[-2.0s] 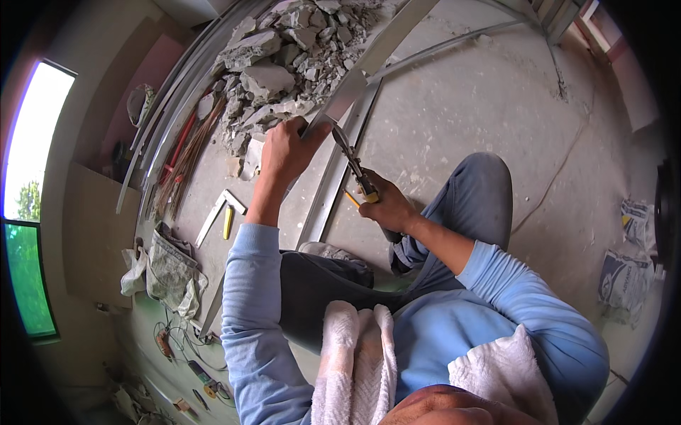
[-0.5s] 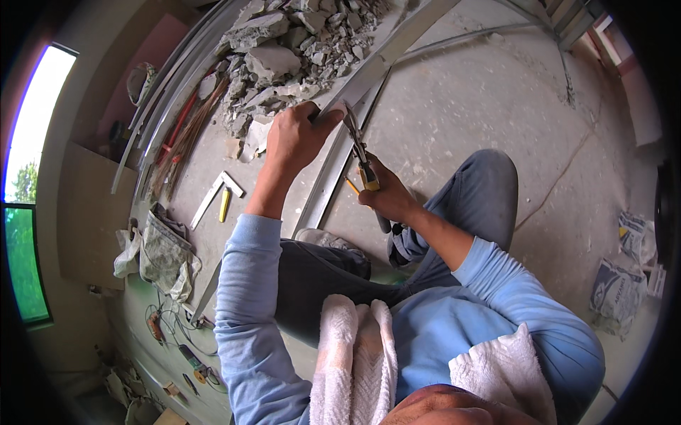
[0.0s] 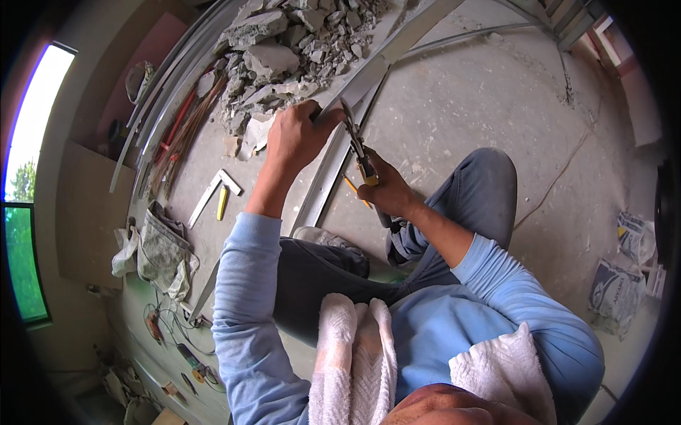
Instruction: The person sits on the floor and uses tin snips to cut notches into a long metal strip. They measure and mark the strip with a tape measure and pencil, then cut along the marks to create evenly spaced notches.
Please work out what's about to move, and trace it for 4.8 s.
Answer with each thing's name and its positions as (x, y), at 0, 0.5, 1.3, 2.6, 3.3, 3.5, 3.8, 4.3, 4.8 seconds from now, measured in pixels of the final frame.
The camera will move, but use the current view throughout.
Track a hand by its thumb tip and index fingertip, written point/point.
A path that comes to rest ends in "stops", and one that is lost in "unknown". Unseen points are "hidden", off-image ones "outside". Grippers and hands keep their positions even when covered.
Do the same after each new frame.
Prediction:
long notched metal strip: (338, 102) (340, 104) (339, 105) (342, 108) (323, 107) (321, 121) (314, 128) (327, 110) (330, 117)
left hand: (342, 115)/(313, 125) (342, 114)/(315, 124) (345, 116)/(316, 125) (344, 118)/(316, 129) (311, 132)/(308, 112) (313, 143)/(310, 108) (317, 141)/(307, 144) (325, 124)/(315, 119) (326, 131)/(320, 121)
right hand: (361, 190)/(363, 149) (364, 191)/(366, 149) (366, 195)/(361, 155) (365, 190)/(370, 175) (363, 197)/(352, 159) (368, 196)/(353, 158) (368, 188)/(358, 158) (368, 192)/(365, 153) (385, 189)/(371, 161)

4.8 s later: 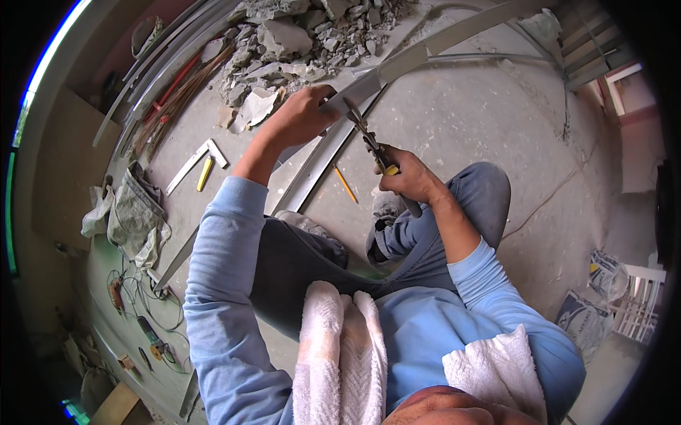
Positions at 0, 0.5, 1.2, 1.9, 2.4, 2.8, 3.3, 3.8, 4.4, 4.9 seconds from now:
yellow and black tin snips: (378, 151) (378, 154) (377, 153) (374, 167) (372, 162) (364, 157) stops
long notched metal strip: (343, 102) (343, 106) (346, 107) (341, 111) (342, 91) (355, 87) (354, 90) (354, 92) (361, 92) (361, 92)
left hand: (337, 114)/(331, 103) (340, 118)/(332, 112) (340, 119)/(333, 110) (332, 120)/(328, 114) (332, 103)/(332, 96) (347, 99)/(339, 93) (350, 103)/(341, 96) (352, 103)/(339, 98) (354, 105)/(342, 100) (356, 103)/(345, 101)
right hand: (383, 184)/(373, 154) (386, 182)/(380, 159) (383, 179)/(382, 165) (376, 196)/(364, 165) (370, 197)/(359, 166) (356, 189)/(356, 165) (355, 183)/(360, 151) (358, 178)/(365, 145) (357, 183)/(362, 146) (358, 181)/(362, 154)

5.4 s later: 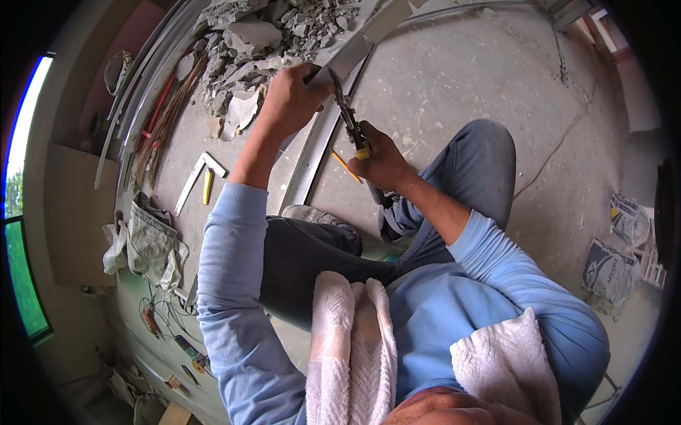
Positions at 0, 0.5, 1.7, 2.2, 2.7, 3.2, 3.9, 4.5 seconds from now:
yellow and black tin snips: (354, 131) (355, 137) (370, 100) (370, 104) (375, 95) (392, 102) (395, 70) (365, 132)
long notched metal strip: (330, 73) (331, 71) (339, 86) (340, 86) (345, 84) (335, 79) (313, 119) (304, 94)
left hand: (328, 86)/(318, 82) (329, 85)/(320, 78) (336, 99)/(338, 88) (339, 102)/(340, 90) (339, 103)/(339, 89) (325, 97)/(321, 85) (307, 141)/(296, 125) (308, 107)/(300, 108)
right hand: (353, 161)/(355, 143) (352, 169)/(350, 142) (363, 95)/(347, 95) (359, 101)/(343, 102) (363, 93)/(360, 80) (373, 98)/(381, 93) (376, 72)/(380, 63) (365, 160)/(361, 129)

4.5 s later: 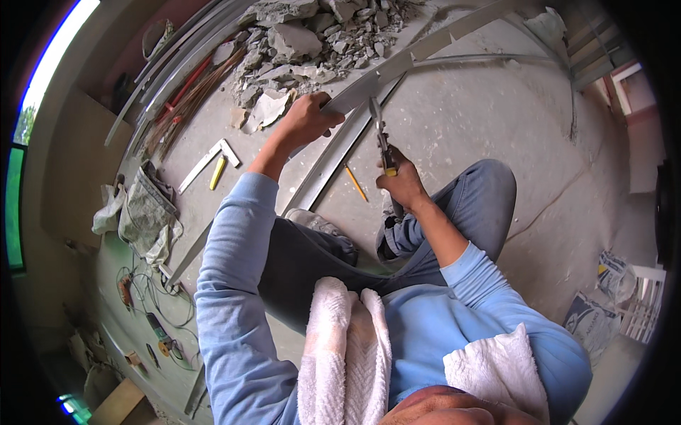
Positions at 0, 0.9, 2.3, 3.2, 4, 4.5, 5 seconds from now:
yellow and black tin snips: (385, 152) (385, 153) (387, 161) (367, 155) (371, 156) stops
long notched metal strip: (340, 104) (351, 106) (349, 107) (358, 96) stops
left hand: (342, 116)/(333, 116) (349, 117)/(343, 111) (348, 116)/(340, 114) (355, 111)/(343, 110) (360, 115)/(346, 115) stops
right hand: (380, 177)/(381, 149) (391, 185)/(376, 154) (387, 191)/(379, 163) (362, 180)/(370, 148) (363, 185)/(371, 149) (367, 184)/(370, 158) (369, 180)/(374, 166)

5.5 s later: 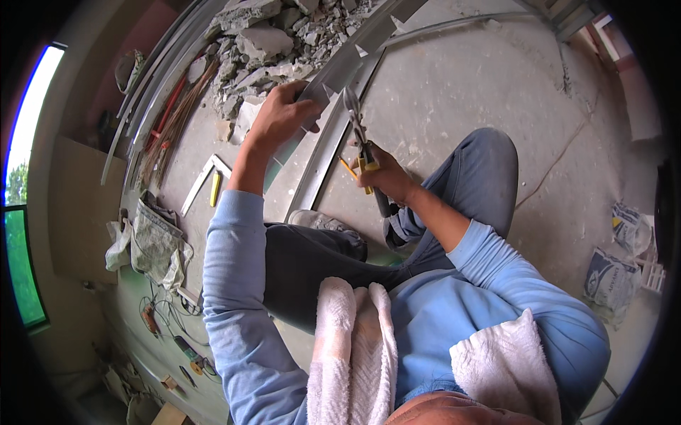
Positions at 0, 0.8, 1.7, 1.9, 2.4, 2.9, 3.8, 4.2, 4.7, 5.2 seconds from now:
yellow and black tin snips: (363, 146) (364, 105) (386, 111) (391, 80) (400, 65) (364, 146) (368, 150) (367, 146) stops
long notched metal strip: (325, 86) (335, 95) (333, 91) (333, 97) (316, 124) (308, 105) (324, 115) stops
left hand: (318, 102)/(318, 99) (325, 110)/(331, 103) (323, 117)/(321, 104) (316, 116)/(318, 99) (312, 141)/(302, 139) (310, 115)/(307, 113) (321, 127)/(317, 124) (320, 123)/(318, 119) stops
right hand: (359, 175)/(352, 144) (348, 107)/(347, 99) (364, 112)/(372, 105) (373, 87)/(376, 78) (374, 72)/(380, 60) (369, 176)/(368, 157) (377, 177)/(376, 159) (379, 172)/(380, 158) stops

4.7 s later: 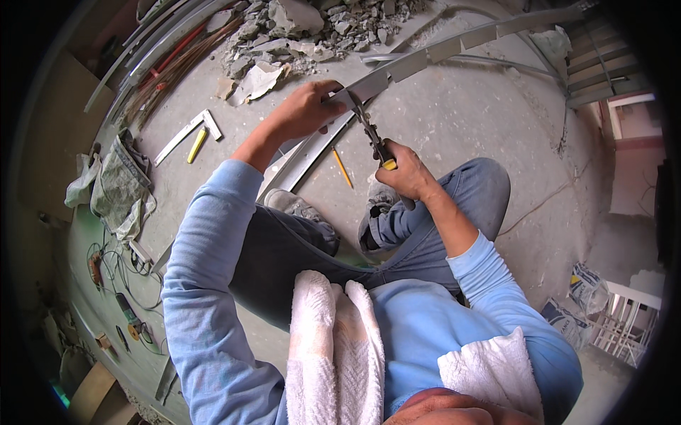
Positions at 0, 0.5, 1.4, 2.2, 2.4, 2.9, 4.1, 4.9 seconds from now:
long notched metal strip: (349, 97) (347, 96) (353, 85) (359, 90) (360, 89) (360, 90) (361, 88) (349, 79)
left hand: (344, 107)/(342, 98) (345, 104)/(340, 96) (351, 97)/(337, 96) (359, 102)/(341, 102) (359, 102)/(341, 99) (362, 103)/(344, 103) (361, 100)/(346, 99) (340, 89)/(334, 90)
right hand: (379, 169)/(382, 155) (381, 169)/(384, 155) (360, 175)/(365, 150) (360, 174)/(365, 143) (361, 172)/(366, 147) (362, 175)/(363, 146) (360, 168)/(368, 151) (366, 174)/(364, 138)

